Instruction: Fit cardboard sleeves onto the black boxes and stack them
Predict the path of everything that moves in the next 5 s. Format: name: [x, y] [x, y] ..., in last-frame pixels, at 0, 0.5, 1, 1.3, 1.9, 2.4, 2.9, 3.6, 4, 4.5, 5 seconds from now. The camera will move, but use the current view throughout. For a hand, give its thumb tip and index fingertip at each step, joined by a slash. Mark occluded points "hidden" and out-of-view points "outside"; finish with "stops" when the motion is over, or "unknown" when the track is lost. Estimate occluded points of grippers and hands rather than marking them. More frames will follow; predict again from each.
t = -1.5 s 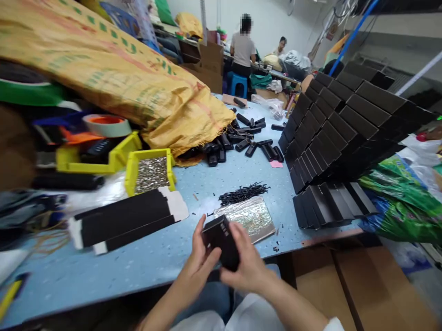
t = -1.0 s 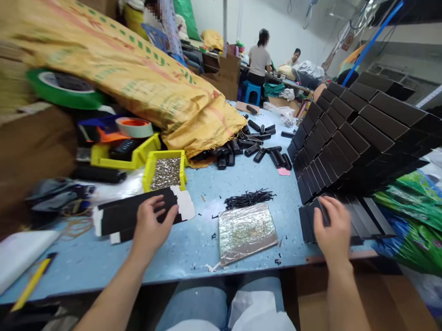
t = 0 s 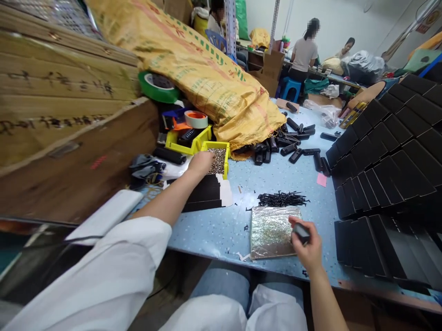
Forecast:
black oblong plastic device: [300, 232] [287, 223] [285, 224] [286, 226] [282, 234] [279, 236] [279, 236] [280, 221] [277, 239] [292, 234] [292, 234]
black cardboard sleeve: hidden hidden hidden hidden hidden hidden hidden hidden [193, 192] [226, 241] [239, 247]
left hand: [216, 161]/[217, 162] [263, 232]/[258, 227] [263, 234]/[252, 231] [263, 234]/[255, 230] [205, 187]/[206, 186] [192, 142]/[193, 136] [218, 164]/[218, 166] [259, 232]/[250, 229] [225, 215]/[224, 200] [236, 225]/[240, 224] [243, 260]/[250, 238]
right hand: [292, 233]/[294, 223] [300, 213]/[297, 212] [297, 215]/[295, 215] [297, 219]/[295, 218] [287, 221]/[287, 222] [283, 223]/[285, 223] [283, 223]/[285, 222] [293, 210]/[290, 209] [278, 231]/[281, 230] [266, 227]/[268, 211] [260, 236]/[256, 230]

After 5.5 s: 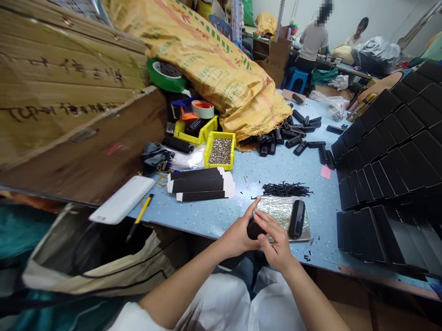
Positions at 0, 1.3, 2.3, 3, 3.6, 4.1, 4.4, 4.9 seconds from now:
black oblong plastic device: [297, 219] [274, 214] hidden hidden hidden hidden hidden hidden
black cardboard sleeve: [256, 227] [249, 214] [244, 213] [263, 223] outside hidden hidden hidden
black oblong plastic device: [300, 148] [300, 148] [300, 148] [300, 148] [300, 148] [300, 148] [298, 150] [297, 190]
left hand: [262, 239]/[258, 199] [243, 208]/[247, 208] [249, 222]/[248, 202] [252, 213]/[245, 189] [216, 189]/[211, 178] [218, 186]/[215, 175] [222, 153]/[226, 151] [230, 154]/[232, 152]
right hand: [266, 230]/[258, 215] [265, 235]/[278, 209] [258, 205]/[256, 202] [262, 245]/[279, 209] outside [311, 198]/[313, 190] [295, 149]/[298, 147] [300, 195]/[303, 185]

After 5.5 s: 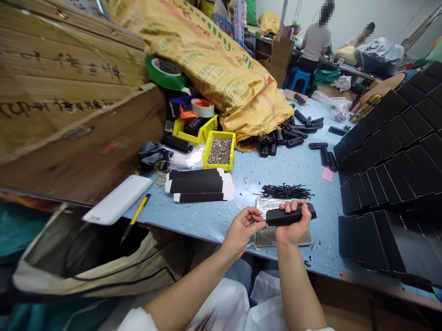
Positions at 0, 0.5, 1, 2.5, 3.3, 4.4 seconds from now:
black oblong plastic device: [291, 215] [306, 232] [297, 218] [299, 226] hidden hidden
black cardboard sleeve: [199, 182] [199, 182] hidden [243, 215] [238, 210] [241, 211]
left hand: [266, 223]/[260, 215] [240, 212]/[239, 198] unknown
right hand: [305, 205]/[299, 206] [292, 217]/[292, 218] [284, 216]/[288, 203] [294, 231]/[304, 215] [261, 183]/[258, 182] [245, 216]/[240, 202]

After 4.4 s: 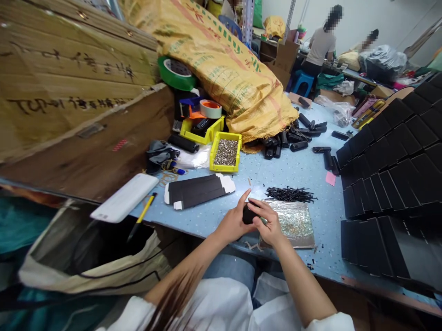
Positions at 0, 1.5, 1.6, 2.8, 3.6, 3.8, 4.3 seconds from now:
black oblong plastic device: [327, 161] [317, 171] [319, 185] [293, 227] [307, 230] stops
black cardboard sleeve: [198, 189] [198, 189] [198, 189] [197, 191] [248, 236] [257, 237] [264, 232]
right hand: [253, 218]/[248, 204] [317, 175]/[323, 167] [317, 183]/[318, 174] [286, 222]/[289, 222] [256, 239]/[258, 240] [274, 225]/[268, 221] [269, 235]/[263, 215]

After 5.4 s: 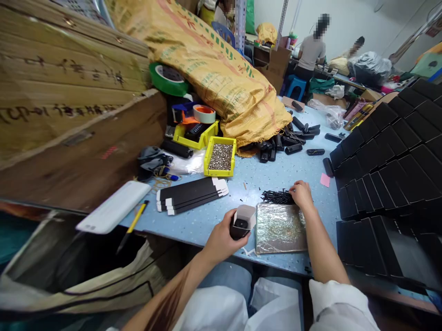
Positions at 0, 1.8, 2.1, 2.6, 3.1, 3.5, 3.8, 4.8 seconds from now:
black cardboard sleeve: [190, 191] [194, 191] [199, 197] [242, 227] [254, 227] [255, 220] [227, 216] [226, 217]
black oblong plastic device: [328, 167] [328, 167] [328, 167] [328, 167] [328, 167] [328, 167] [323, 176] [300, 216]
left hand: [247, 233]/[240, 210] [215, 190]/[203, 180] [212, 206]/[214, 195] [249, 247]/[251, 217] [262, 237]/[254, 197] [264, 228]/[260, 190] [243, 210]/[244, 195] [267, 221]/[268, 218]
right hand: [287, 184]/[288, 188] [388, 254]/[400, 239] [266, 249]/[259, 239] [247, 235]/[250, 232] [262, 222]/[254, 211] [262, 220]/[255, 204] unknown

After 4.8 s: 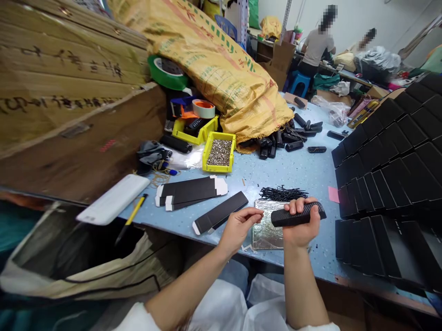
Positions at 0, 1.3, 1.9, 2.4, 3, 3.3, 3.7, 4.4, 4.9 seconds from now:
black cardboard sleeve: [221, 212] [235, 208] [251, 231] [245, 223] [242, 217] [248, 220] [246, 220] [245, 217] [427, 245]
black oblong plastic device: [298, 214] [276, 235] [276, 217] [247, 221] hidden hidden hidden hidden hidden
left hand: [263, 218]/[264, 215] [237, 220]/[243, 199] [245, 249]/[249, 207] [248, 234]/[251, 207] [247, 225]/[245, 198] [249, 229]/[250, 198] [249, 228]/[250, 210] [251, 226]/[246, 192] [216, 195]/[210, 182]
right hand: [311, 205]/[306, 205] [269, 220]/[268, 210] [274, 223]/[274, 211] [281, 206]/[280, 195] [306, 197]/[305, 197] [280, 215]/[271, 213] [259, 210]/[256, 197] [247, 218]/[242, 204] [424, 263]/outside

